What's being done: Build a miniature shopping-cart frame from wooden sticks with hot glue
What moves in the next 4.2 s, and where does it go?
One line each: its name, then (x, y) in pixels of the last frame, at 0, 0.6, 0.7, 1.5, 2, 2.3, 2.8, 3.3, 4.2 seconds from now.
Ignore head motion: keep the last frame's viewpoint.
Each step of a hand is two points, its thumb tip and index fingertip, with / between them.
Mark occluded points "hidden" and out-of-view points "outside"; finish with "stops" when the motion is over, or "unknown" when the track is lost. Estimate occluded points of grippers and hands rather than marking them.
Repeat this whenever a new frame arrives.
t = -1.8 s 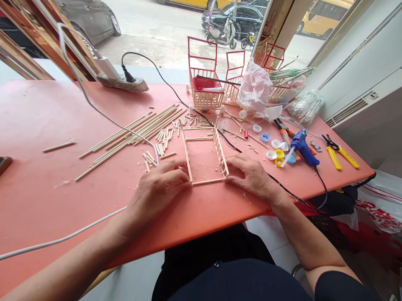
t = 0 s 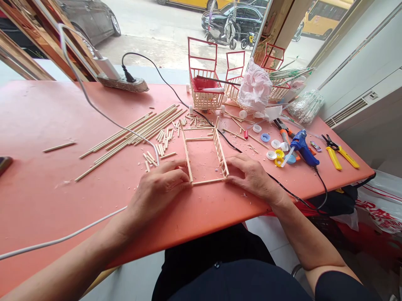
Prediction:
left hand: (187, 178)/(187, 187) (187, 178)/(187, 187) (187, 178)/(187, 187) (187, 178)/(187, 187) (187, 178)/(187, 187) (187, 177)/(186, 187) (188, 177)/(186, 185) (172, 177)/(184, 185) (215, 195)/(224, 193)
right hand: (223, 177)/(218, 166) (222, 178)/(219, 166) (222, 177)/(219, 166) (223, 178)/(219, 166) (223, 178)/(219, 166) (222, 178)/(220, 166) (222, 178)/(220, 166) (223, 176)/(219, 167) (230, 168)/(224, 164)

